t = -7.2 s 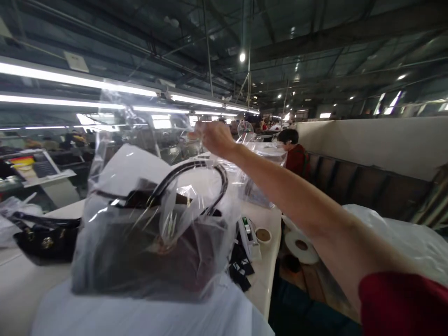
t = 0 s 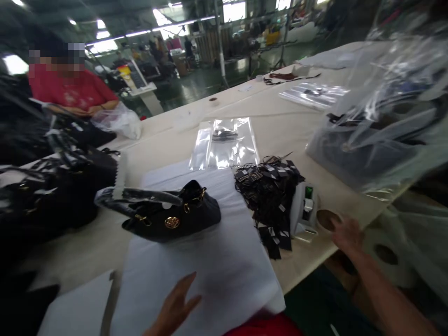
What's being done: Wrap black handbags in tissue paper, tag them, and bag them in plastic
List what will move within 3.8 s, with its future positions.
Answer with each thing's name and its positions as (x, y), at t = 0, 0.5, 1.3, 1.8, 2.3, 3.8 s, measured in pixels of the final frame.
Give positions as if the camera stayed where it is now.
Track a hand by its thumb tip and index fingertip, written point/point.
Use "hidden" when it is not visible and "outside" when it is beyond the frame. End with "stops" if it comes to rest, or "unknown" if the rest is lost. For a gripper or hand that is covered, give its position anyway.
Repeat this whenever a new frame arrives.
black handbag with gold emblem: (174, 217) (174, 217) (174, 217) (174, 217) (174, 217) (158, 231)
white tissue paper sheet: (196, 261) (196, 261) (209, 263) (206, 268) (180, 263) (183, 237)
left hand: (194, 296)/(194, 275) (200, 318)/(200, 292) outside (181, 315)/(188, 311) (148, 226)/(155, 228) (186, 240)/(177, 220)

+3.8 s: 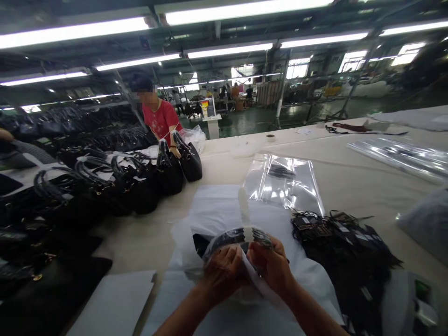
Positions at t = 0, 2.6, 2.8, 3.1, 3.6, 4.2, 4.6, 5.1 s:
black handbag with gold emblem: (231, 257) outside outside outside outside (235, 284) (225, 266) (228, 263)
white tissue paper sheet: (252, 275) outside outside outside outside (233, 289) (222, 274) (224, 272)
right hand: (255, 241)/(255, 253) outside outside outside unknown

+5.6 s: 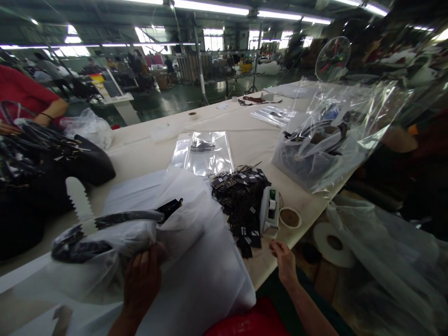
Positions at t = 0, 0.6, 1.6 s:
black handbag with gold emblem: (126, 247) (146, 243) (135, 253)
white tissue paper sheet: (133, 254) (147, 248) (130, 263)
piece of clear tape: (270, 244) (183, 269) (152, 246)
left hand: (155, 261)/(156, 245) (150, 277)/(155, 255) (148, 277)/(153, 258)
right hand: (271, 241)/(268, 242) (183, 271)/(189, 273) (146, 246)/(159, 254)

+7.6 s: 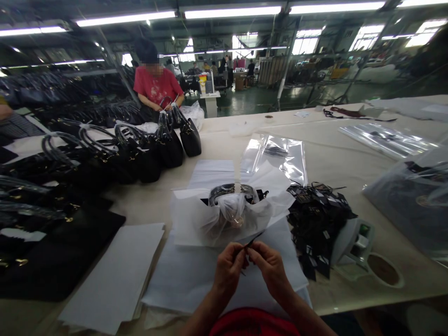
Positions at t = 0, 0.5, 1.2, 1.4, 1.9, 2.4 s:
black hang tag with string: (245, 257) (244, 250) (251, 260) (242, 275) (229, 245) (228, 238)
left hand: (247, 251)/(245, 255) (240, 250)/(240, 256) (211, 219)/(209, 204) (212, 226)/(216, 224) (220, 239)/(223, 229) (215, 205)/(221, 209)
right hand: (248, 250)/(246, 253) (254, 250)/(250, 250) (247, 244)/(249, 247) (244, 243)/(247, 248) (216, 208)/(217, 209) (219, 205)/(219, 208)

